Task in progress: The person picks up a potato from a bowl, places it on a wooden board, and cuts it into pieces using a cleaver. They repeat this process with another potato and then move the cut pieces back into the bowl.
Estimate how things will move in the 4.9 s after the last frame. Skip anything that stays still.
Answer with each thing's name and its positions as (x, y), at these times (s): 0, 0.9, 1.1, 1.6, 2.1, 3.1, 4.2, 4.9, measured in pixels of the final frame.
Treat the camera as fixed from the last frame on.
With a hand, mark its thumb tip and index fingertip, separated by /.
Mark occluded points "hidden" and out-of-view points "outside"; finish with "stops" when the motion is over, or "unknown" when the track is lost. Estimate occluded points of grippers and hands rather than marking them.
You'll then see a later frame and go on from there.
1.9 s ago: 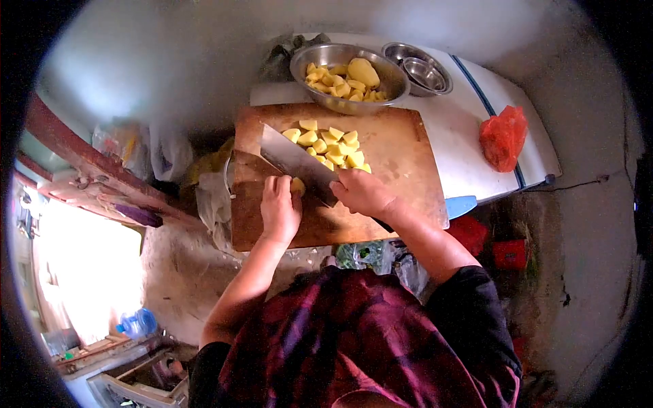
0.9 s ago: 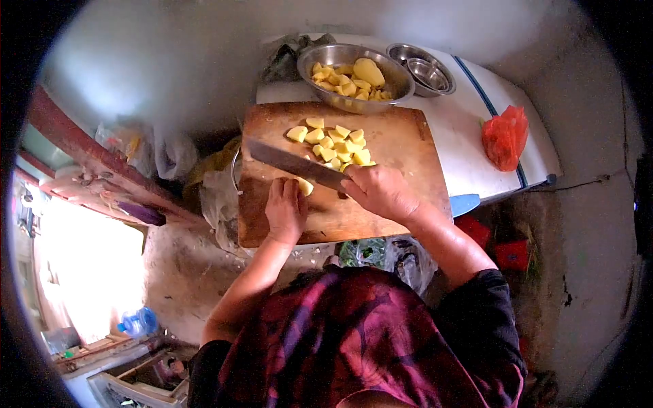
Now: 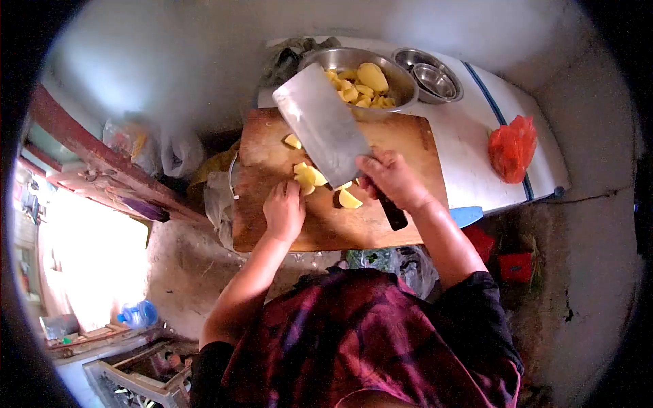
steel cleaver with dark handle: (329, 133) (419, 164) (405, 181) (360, 139) (413, 199) (364, 204) (379, 169) (351, 200)
bunch of potato chunks: (313, 176) (336, 160) (346, 158) (330, 155) (341, 161) (337, 145) (349, 136) (335, 155)
left hand: (298, 193)/(296, 190) (318, 160)/(301, 135) (349, 177)/(326, 143) (314, 134)/(341, 148) (333, 205)/(321, 143) (374, 177)/(360, 142) (356, 153)/(353, 124) (351, 170)/(338, 145)
right hand: (359, 158)/(360, 171) (433, 186)/(428, 192) (419, 203)/(414, 210) (376, 159)/(372, 167) (424, 222)/(417, 230) (378, 211)/(377, 221) (391, 195)/(387, 199) (363, 214)/(361, 221)

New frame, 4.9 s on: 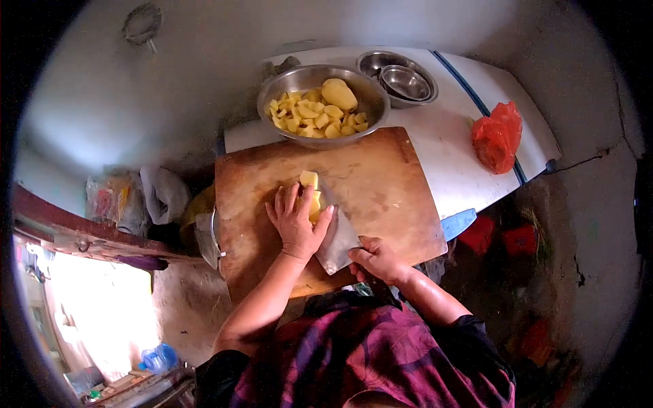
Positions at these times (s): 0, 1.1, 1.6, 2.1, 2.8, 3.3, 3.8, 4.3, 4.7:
steel cleaver with dark handle: (336, 240) (444, 144) (469, 175) (419, 174) (328, 200) (313, 209) (274, 195) (329, 219) (344, 214)
large peeled potato: (339, 94) (348, 93) (341, 86) (290, 191) (284, 210) (281, 213) (274, 211) (276, 206) (307, 235)
peeled potato half: hidden hidden hidden hidden hidden hidden hidden (308, 177) (342, 182)
left hand: (330, 209)/(312, 186) (353, 93)/(333, 81) (349, 85)/(331, 63) (303, 191)/(280, 162) (280, 205)/(263, 212) (283, 209)/(259, 208) (287, 213)/(255, 213) (292, 218)/(263, 205) (299, 236)/(283, 237)
right hand: (350, 252)/(350, 259) (460, 180)/(454, 183) (478, 206)/(474, 208) (448, 217)/(447, 219) (369, 240)/(376, 233) (358, 244)/(360, 228) (314, 228)/(318, 216) (358, 238)/(360, 240) (380, 243)/(386, 239)

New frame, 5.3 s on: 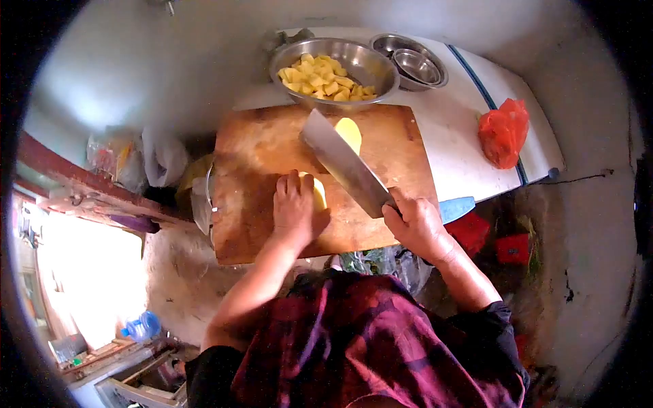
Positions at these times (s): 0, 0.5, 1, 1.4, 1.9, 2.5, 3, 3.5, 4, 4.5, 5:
steel cleaver with dark handle: (350, 168) (327, 194) (312, 162) (300, 168) (286, 169) (296, 162) (292, 167) (305, 160) (296, 162) stops
large peeled potato: (311, 192) (295, 189) (291, 189) (294, 189) (293, 192) (300, 187) (289, 189) (291, 185) (295, 186) (296, 182) (289, 184)
left hand: (325, 213)/(305, 173) (282, 214)/(295, 187) (288, 213)/(294, 184) (290, 210)/(295, 182) (280, 210)/(288, 182) (298, 199)/(294, 171) (280, 204)/(282, 177) (286, 200)/(284, 174) (282, 197)/(289, 175) (294, 190)/(285, 170) (283, 198)/(285, 171)
right hand: (388, 209)/(389, 198) (362, 207)/(360, 197) (347, 193)/(353, 187) (341, 196)/(343, 193) (333, 191)/(333, 184) (340, 195)/(341, 192) (344, 193)/(345, 188) (339, 188)/(343, 183) (335, 190)/(336, 186) (344, 202)/(345, 195) (340, 192)/(343, 189)

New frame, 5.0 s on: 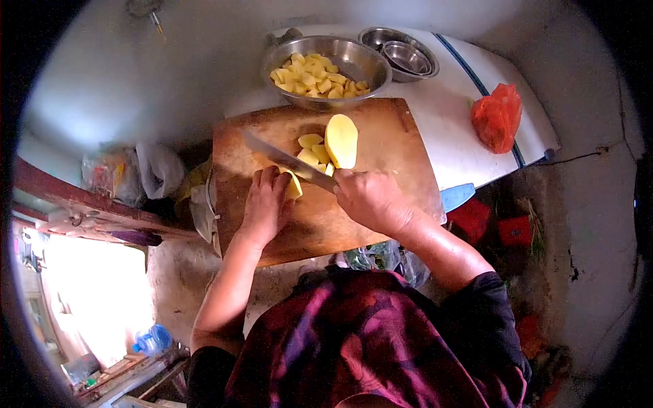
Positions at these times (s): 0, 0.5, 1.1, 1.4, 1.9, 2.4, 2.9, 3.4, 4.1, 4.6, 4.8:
steel cleaver with dark handle: (295, 164) (297, 160) (293, 168) (297, 165) (297, 157) (305, 160) (291, 162) (281, 159) (286, 160) (295, 157) (290, 161)
left hand: (286, 200)/(286, 173) (283, 204)/(283, 176) (293, 201)/(289, 177) (285, 201)/(289, 178) (290, 203)/(290, 176) (301, 196)/(290, 175) (275, 199)/(283, 173) (275, 199)/(282, 175) (286, 199)/(281, 171) (289, 192)/(276, 172) (291, 190)/(275, 170)
right hand: (344, 189)/(347, 185) (336, 187)/(340, 183) (335, 186)/(338, 184) (348, 185)/(350, 182) (334, 179)/(336, 176) (337, 187)/(343, 184) (340, 184)/(342, 180) (326, 178)/(330, 178) (334, 179)/(337, 178) (333, 184)/(343, 182) (333, 189)/(338, 187)

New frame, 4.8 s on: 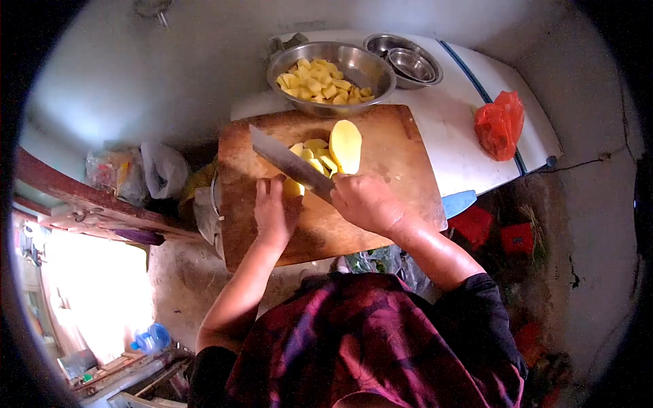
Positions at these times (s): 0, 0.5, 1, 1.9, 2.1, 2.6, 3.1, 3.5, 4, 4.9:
steel cleaver with dark handle: (295, 165) (285, 163) (296, 161) (288, 163) (276, 170) (267, 156) (276, 169) (271, 172) (271, 175) (264, 171)
large peeled potato: (293, 188) (282, 186) (284, 186) (280, 190) (278, 189) (277, 189) (279, 190) (277, 192) (278, 194) hidden
left hand: (295, 194)/(280, 174) (273, 199)/(280, 175) (281, 201)/(281, 178) (269, 196)/(276, 178) (268, 196)/(270, 178) (279, 196)/(272, 183) (280, 195)/(273, 185) (274, 199)/(271, 186) stops
right hand: (337, 194)/(342, 192) (333, 184)/(338, 183) (325, 185)/(328, 187) (327, 182)/(334, 182) (321, 182)/(329, 176) (305, 178)/(310, 176) (319, 193)/(328, 186) (311, 190)/(316, 188) (314, 198)/(320, 193) (302, 195)/(305, 192)

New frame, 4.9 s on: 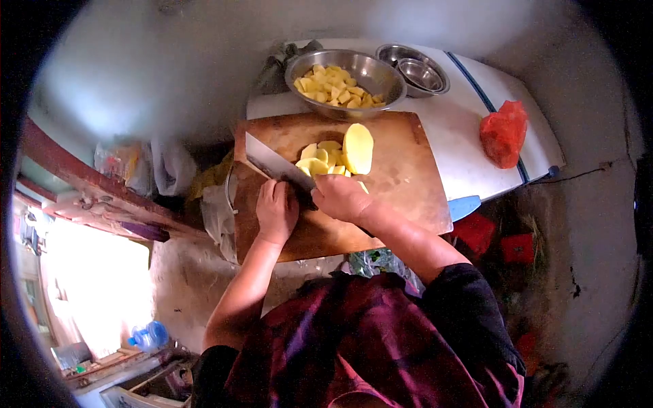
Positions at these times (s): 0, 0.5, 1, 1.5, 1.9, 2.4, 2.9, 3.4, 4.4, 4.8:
steel cleaver with dark handle: (282, 166) (340, 143) (357, 127) (440, 137) (438, 138) (327, 190) (351, 166) (331, 182) (314, 176) (305, 183)
peeled potato half: (358, 149) (358, 149) (358, 149) (361, 145) (359, 149) (240, 179) (305, 208) (313, 209) (308, 200) (304, 202)
bunch of potato chunks: (322, 160) (322, 160) (320, 174) (301, 172) (301, 172) (328, 165) (352, 144) (341, 150) stops
left hand: (290, 196)/(286, 186) (282, 126)/(318, 127) (279, 135)/(318, 132) (373, 150)/(368, 126) (379, 138)/(370, 123) (245, 162)/(233, 152) (311, 229)/(313, 203) (310, 225)/(310, 197) (307, 216)/(308, 192) (290, 212)/(296, 188)
right hand: (317, 191)/(320, 189) (368, 167)/(364, 176) (377, 152)/(373, 159) (451, 162)/(448, 168) (449, 165)/(446, 170) (361, 202)/(368, 202) (384, 188)/(393, 188) (380, 204)/(386, 200) (356, 195)/(359, 194) (358, 198)/(361, 197)

